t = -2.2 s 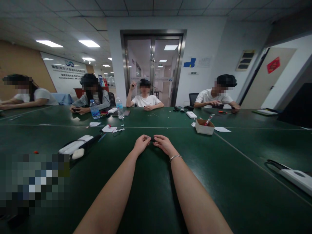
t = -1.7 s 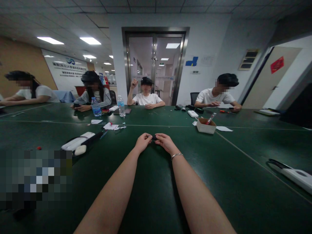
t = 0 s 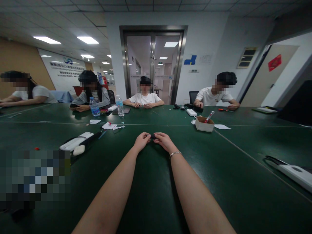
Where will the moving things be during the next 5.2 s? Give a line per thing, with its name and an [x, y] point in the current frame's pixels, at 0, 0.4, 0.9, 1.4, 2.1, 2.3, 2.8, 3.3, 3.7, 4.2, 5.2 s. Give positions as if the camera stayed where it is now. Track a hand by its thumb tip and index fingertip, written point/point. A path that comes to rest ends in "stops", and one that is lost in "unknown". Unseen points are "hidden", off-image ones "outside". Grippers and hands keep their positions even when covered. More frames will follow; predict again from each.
left hand: [151, 135]/[150, 136] [151, 136]/[150, 136] [151, 136]/[151, 136] [151, 136]/[151, 136] [151, 135]/[150, 137] [151, 134]/[149, 137] [150, 132]/[147, 141] stops

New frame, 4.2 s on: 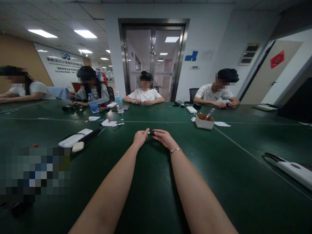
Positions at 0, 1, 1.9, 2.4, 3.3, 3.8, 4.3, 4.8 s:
left hand: [149, 128]/[147, 138] [148, 128]/[147, 138] [149, 129]/[147, 138] [149, 130]/[149, 135] [147, 129]/[149, 130] stops

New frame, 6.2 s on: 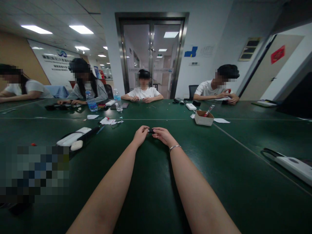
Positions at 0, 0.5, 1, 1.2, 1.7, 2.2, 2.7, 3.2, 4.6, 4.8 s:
left hand: [147, 129]/[149, 128] [149, 132]/[150, 129] [150, 133]/[149, 130] [150, 133]/[149, 130] [148, 129]/[148, 135] [147, 128]/[147, 133] [147, 128]/[147, 133] [147, 128]/[147, 133] [147, 128]/[149, 130] [147, 129]/[149, 129]

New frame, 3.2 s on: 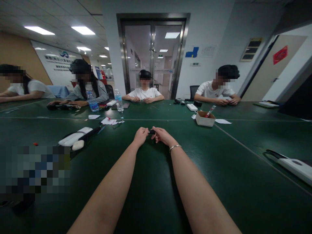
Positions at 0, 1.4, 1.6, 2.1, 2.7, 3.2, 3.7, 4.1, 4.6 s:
right hand: [152, 129]/[151, 130] [153, 132]/[153, 130] [154, 132]/[154, 130] [153, 132]/[153, 130] [154, 133]/[153, 130] [154, 133]/[153, 129] [151, 136]/[151, 132] stops

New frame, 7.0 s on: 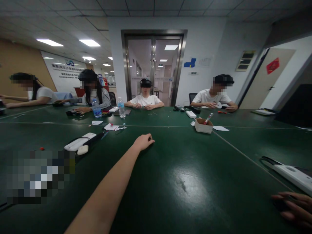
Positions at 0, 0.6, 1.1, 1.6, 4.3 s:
left hand: [155, 141]/[152, 142] [155, 141]/[154, 140] [151, 135]/[151, 135] [150, 135]/[152, 137] unknown

